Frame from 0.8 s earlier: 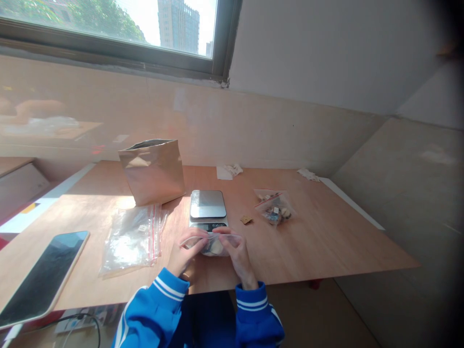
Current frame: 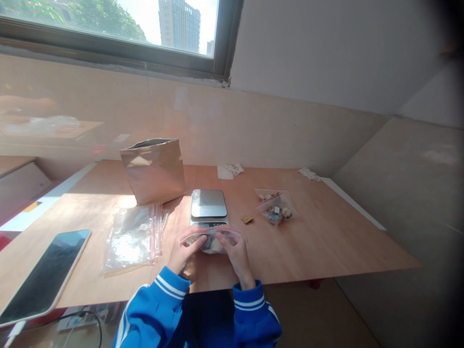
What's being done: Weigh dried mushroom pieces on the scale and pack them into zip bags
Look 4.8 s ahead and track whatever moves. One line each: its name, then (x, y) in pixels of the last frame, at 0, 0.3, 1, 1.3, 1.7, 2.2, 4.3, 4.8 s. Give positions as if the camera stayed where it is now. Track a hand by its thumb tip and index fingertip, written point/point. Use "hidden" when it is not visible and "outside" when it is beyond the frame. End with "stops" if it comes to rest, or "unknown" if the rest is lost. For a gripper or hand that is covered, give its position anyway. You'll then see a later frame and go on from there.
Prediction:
filled clear zip bag of mushrooms: (211, 242) (210, 242) (209, 243) (209, 243) (207, 243) (207, 243) hidden (287, 229)
brown kraft paper pouch: (155, 173) (155, 173) (155, 173) (155, 173) (155, 173) (155, 173) (155, 173) (159, 187)
left hand: (206, 237)/(207, 233) (204, 236)/(205, 235) (203, 236)/(204, 236) (207, 239)/(206, 236) (204, 238)/(203, 237) (203, 238)/(204, 237) (153, 195)/(108, 182) unknown

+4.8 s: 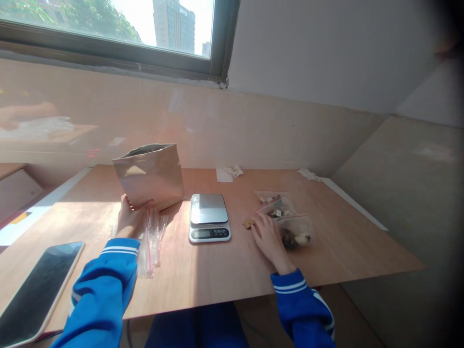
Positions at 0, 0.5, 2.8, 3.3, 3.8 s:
brown kraft paper pouch: (157, 194) (162, 206) (163, 211) (162, 199) (162, 190)
small flat tan mushroom piece: (248, 223) (230, 211) hidden hidden hidden
handful of pale dried mushroom slices: hidden hidden (178, 226) (214, 212) (209, 207)
right hand: (256, 225)/(252, 216) (228, 212)/(227, 212) (174, 238)/(172, 220) (207, 222)/(211, 207) (207, 216)/(207, 204)

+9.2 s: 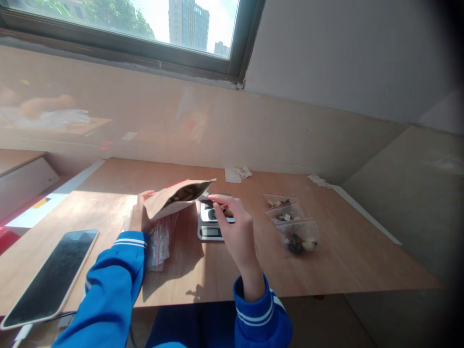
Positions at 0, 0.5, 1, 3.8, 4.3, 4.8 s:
brown kraft paper pouch: hidden (163, 174) (165, 175) (174, 182) (162, 172) (162, 173)
pinch of dark dried mushroom slices: (208, 202) (211, 217) (212, 213) stops
round dark-rimmed mushroom slice: hidden hidden hidden (223, 195) (230, 214) (237, 211)
small brown mushroom slice: hidden hidden hidden (230, 196) (236, 215) (245, 215)
right hand: (219, 208)/(209, 201) (218, 219)/(212, 217) (217, 210)/(211, 209) (228, 200)/(226, 193) (239, 217)/(229, 209) (240, 211)/(242, 206)

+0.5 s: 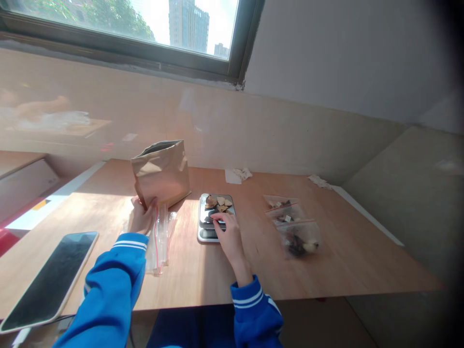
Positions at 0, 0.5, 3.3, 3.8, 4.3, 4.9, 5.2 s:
brown kraft paper pouch: (162, 175) (165, 177) (173, 183) (162, 174) stops
round dark-rimmed mushroom slice: hidden hidden (223, 196) (231, 215) (237, 212) (232, 215) (232, 215)
small brown mushroom slice: hidden hidden (230, 197) (237, 217) (246, 216) (242, 224) (245, 223)
right hand: (218, 220)/(212, 218) (217, 211)/(211, 210) (228, 202)/(225, 195) (239, 218)/(229, 211) (241, 212)/(242, 207) (246, 224)/(243, 217) (246, 225)/(243, 220)

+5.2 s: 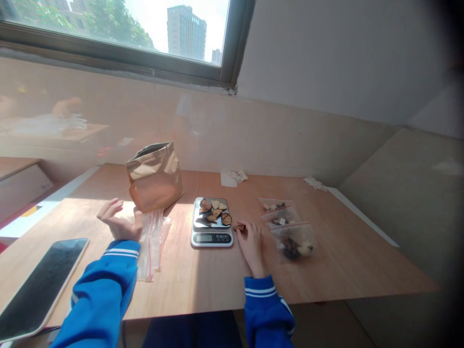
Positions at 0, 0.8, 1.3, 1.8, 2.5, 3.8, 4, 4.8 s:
clear zip bag with red seal: hidden (135, 248) (135, 248) (135, 248) (135, 248) (135, 249) (140, 252) (168, 271)
thin dark mushroom sliver: hidden hidden (202, 222) (203, 224) (252, 216) hidden hidden hidden
left hand: (140, 210)/(121, 205) (150, 243)/(152, 233) (150, 244)/(155, 234) (150, 244)/(152, 234) stops
right hand: (240, 229)/(238, 224) (235, 230)/(224, 218) (235, 229)/(228, 219) (208, 226)/(206, 221) (254, 219)/(253, 219) (251, 238)/(242, 237) (237, 249)/(228, 247) (192, 262)/(196, 265)

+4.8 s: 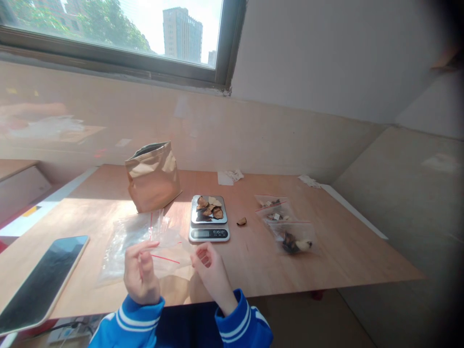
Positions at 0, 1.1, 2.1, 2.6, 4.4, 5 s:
clear zip bag with red seal: (167, 263) (169, 224) (172, 229) (173, 232) (177, 233) hidden
right hand: (189, 255)/(194, 258) (186, 239)/(178, 224) (220, 215)/(225, 213) (222, 210)/(225, 212) (204, 201)/(198, 200) (207, 217)/(205, 212)

